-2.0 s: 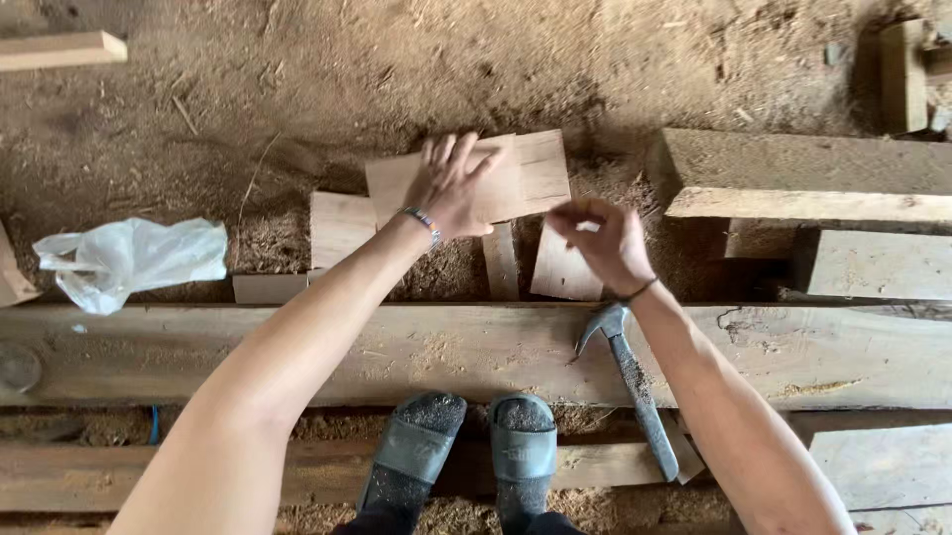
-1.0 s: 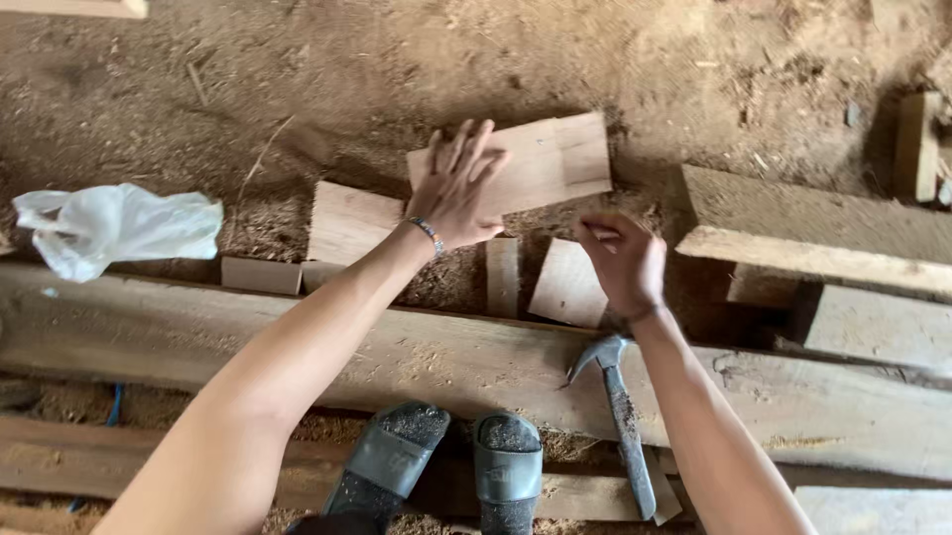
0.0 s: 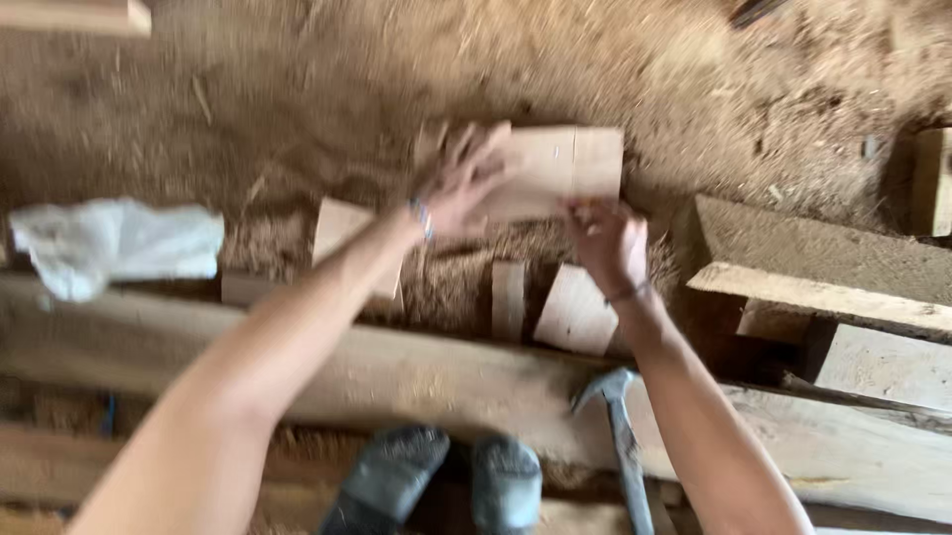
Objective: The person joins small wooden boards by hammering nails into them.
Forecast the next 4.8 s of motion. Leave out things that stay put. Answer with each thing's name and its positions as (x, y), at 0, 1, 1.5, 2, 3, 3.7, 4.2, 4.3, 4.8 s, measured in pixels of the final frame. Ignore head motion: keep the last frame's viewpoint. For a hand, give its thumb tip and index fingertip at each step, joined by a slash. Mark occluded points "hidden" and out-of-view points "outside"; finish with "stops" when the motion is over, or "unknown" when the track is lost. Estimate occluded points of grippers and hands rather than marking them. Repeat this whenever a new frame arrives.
overlapping pair of wooden boards: (521, 174) (497, 171) stops
claw hammer: (625, 446) (625, 446) (625, 446) (625, 446) (598, 331) (575, 287) (579, 280) (572, 288) (575, 275)
small metal nail: (567, 205) (537, 192) stops
left hand: (483, 238)/(531, 158) (516, 195)/(525, 182) (531, 198)/(531, 193) (532, 197)/(526, 192) (534, 200)/(530, 199) (533, 206)/(529, 201) (535, 207)/(528, 201) (534, 206)/(527, 202) (530, 228)/(535, 186)
right hand: (558, 202)/(561, 202) (542, 197)/(546, 194) (550, 207)/(541, 198) (608, 379)/(610, 386) (583, 350)/(608, 305) (568, 299)/(586, 255) stops

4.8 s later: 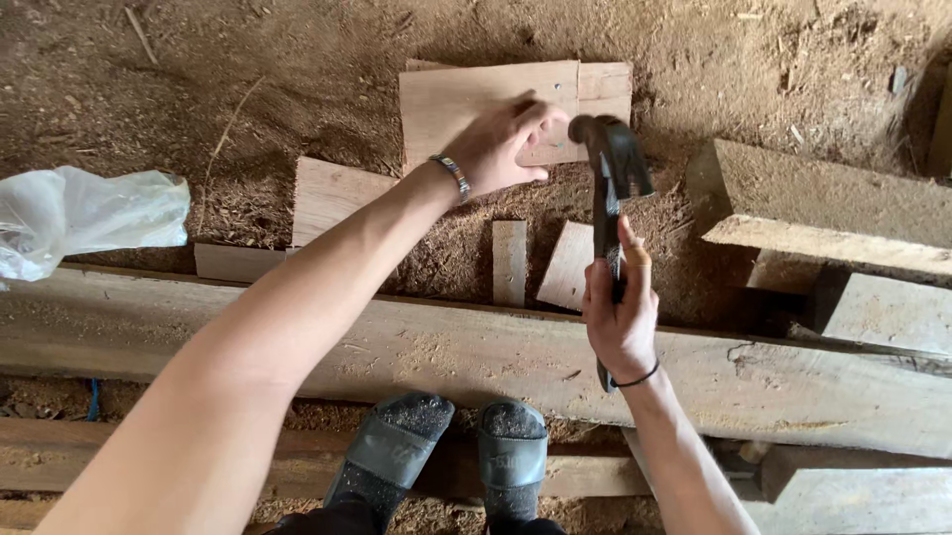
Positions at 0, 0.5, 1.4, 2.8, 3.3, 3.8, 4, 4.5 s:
claw hammer: (607, 238) (615, 243) (615, 228) (608, 240) (596, 236) (591, 234) (654, 199) (681, 194)
left hand: (546, 173)/(554, 123) (525, 171)/(541, 89) (524, 170)/(541, 90) (534, 163)/(550, 87) (528, 161)/(545, 86) (530, 159)/(544, 86) (529, 159)/(544, 89) (522, 180)/(527, 79)
right hand: (599, 262)/(625, 218) (606, 259)/(628, 215) (613, 252)/(627, 211) (598, 272)/(618, 229) (593, 270)/(602, 230) (593, 265)/(607, 229) (649, 278)/(663, 238) (664, 276)/(686, 240)

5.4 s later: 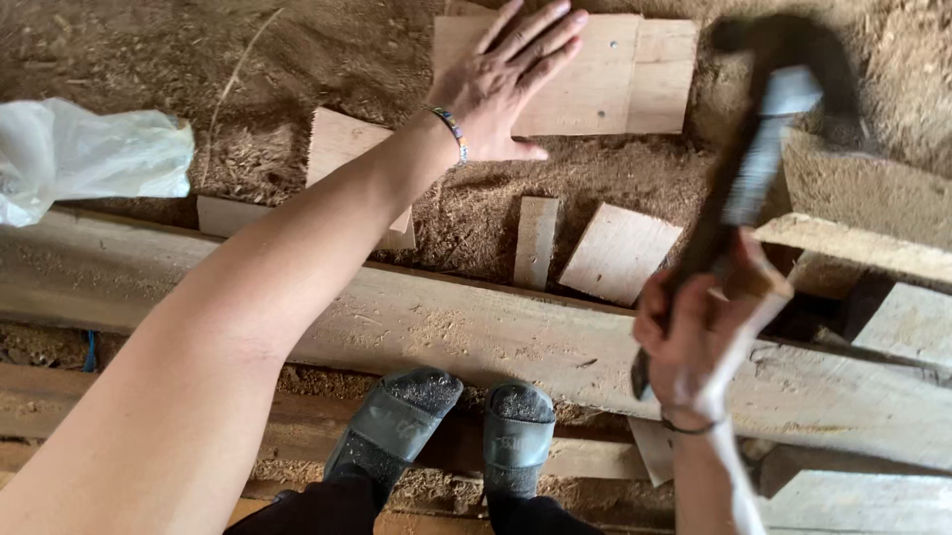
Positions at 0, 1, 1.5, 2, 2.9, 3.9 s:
overlapping pair of wooden boards: (564, 76) (564, 76) (564, 76) (573, 72) (535, 97) (559, 147)
claw hammer: (736, 193) (747, 191) (782, 194) (659, 303) (613, 346) (604, 345)
left hand: (538, 161)/(572, 35) (559, 141)/(579, 24) (559, 136)/(578, 22) (538, 155)/(586, 32) (447, 131)/(547, 103) (457, 162)/(576, 161)
right hand: (707, 273)/(733, 241) (710, 288)/(727, 256) (752, 296)/(736, 269) (647, 347)/(675, 310) (624, 386)/(650, 366) (616, 385)/(646, 366)

